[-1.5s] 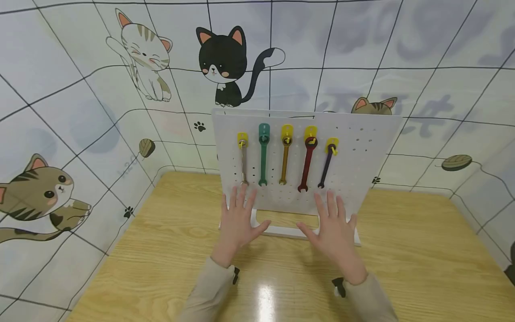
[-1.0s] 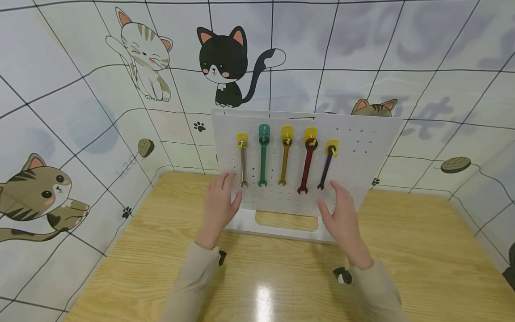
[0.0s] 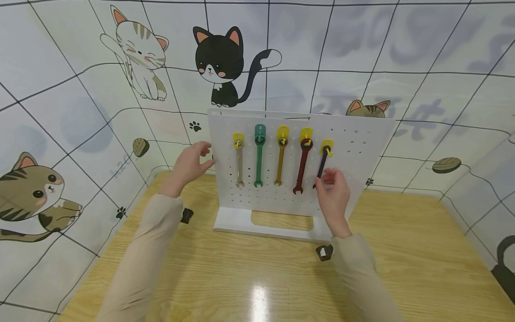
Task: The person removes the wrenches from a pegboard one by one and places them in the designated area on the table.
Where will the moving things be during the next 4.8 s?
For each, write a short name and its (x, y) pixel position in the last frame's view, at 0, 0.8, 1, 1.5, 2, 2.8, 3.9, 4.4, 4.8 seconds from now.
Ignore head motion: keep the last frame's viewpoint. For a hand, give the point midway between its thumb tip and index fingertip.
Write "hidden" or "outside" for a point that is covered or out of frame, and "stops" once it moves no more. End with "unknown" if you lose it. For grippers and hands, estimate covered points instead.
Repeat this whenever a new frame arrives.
purple wrench: (321, 167) (322, 167) (321, 168) (324, 174) (323, 182) (332, 185) (344, 189) (352, 200) (359, 221)
right hand: (325, 174) (323, 174) (323, 175) (326, 181) (325, 188) (332, 190) (343, 192) (351, 205) (359, 228)

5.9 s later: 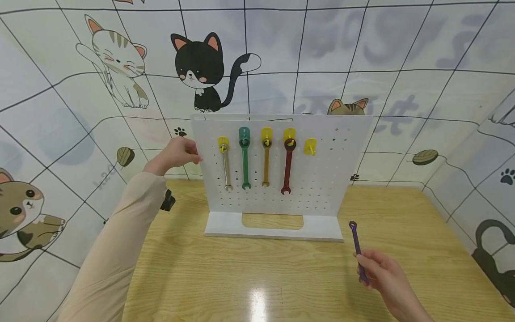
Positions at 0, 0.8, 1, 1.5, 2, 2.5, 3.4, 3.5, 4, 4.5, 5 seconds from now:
purple wrench: (359, 254) (367, 272) (366, 274) (365, 277) stops
right hand: (358, 256) (369, 276) (370, 279) (372, 286) (374, 289) (372, 283) (349, 246) (346, 243) (331, 227) (317, 207) (303, 187)

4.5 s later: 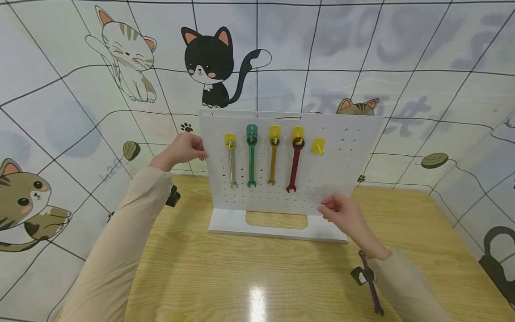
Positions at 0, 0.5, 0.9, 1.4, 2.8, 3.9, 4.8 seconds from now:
red wrench: (295, 165) (295, 165) (295, 165) (295, 165) (295, 175) (299, 183) (309, 185)
right hand: (324, 207) (310, 187) (304, 178) (297, 172) (294, 183) (299, 185) (309, 188)

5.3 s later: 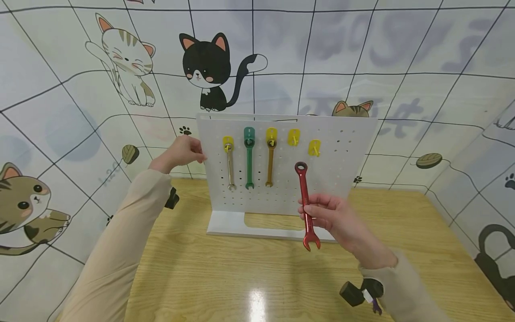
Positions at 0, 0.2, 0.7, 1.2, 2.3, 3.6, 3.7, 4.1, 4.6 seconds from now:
red wrench: (306, 206) (307, 211) (312, 220) (321, 230) (353, 244) (383, 269) (383, 270) stops
right hand: (307, 207) (307, 213) (310, 222) (319, 232) (356, 251) (384, 273) (385, 273) (386, 278) (389, 283)

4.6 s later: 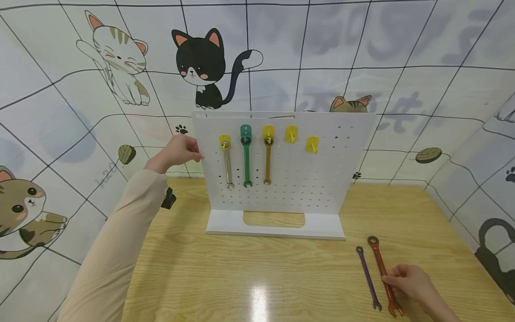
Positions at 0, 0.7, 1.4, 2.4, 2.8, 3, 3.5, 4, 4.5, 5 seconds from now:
right hand: (389, 280) (381, 262) (362, 243) (327, 222) (316, 214) (309, 209) (287, 188) (276, 174) (270, 169) (268, 175)

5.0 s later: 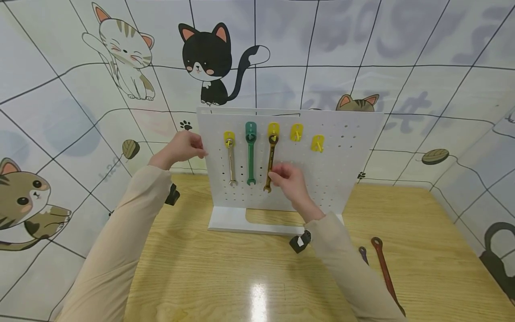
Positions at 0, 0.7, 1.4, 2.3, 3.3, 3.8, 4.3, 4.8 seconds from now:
gold wrench: (270, 164) (271, 168) (272, 174) (275, 169) (283, 196) (293, 209) (313, 221) (338, 233)
right hand: (272, 173) (273, 178) (275, 183) (277, 178) (286, 205) (296, 218) (316, 227) (340, 236)

